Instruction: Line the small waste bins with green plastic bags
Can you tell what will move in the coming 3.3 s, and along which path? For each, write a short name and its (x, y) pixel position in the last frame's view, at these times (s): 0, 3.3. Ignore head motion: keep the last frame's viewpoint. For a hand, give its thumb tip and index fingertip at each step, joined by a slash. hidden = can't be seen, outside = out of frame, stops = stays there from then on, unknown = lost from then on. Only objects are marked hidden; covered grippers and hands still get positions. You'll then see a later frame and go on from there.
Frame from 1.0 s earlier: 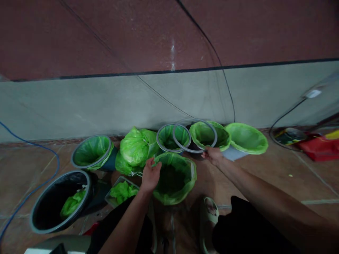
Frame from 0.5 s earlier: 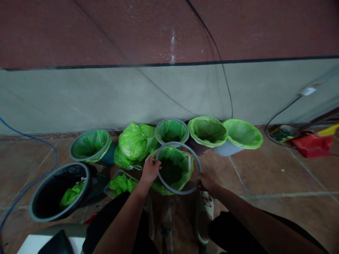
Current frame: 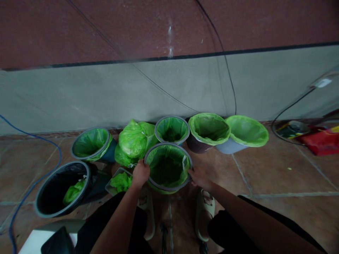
right hand: (187, 170)/(188, 175) (188, 166)/(188, 165)

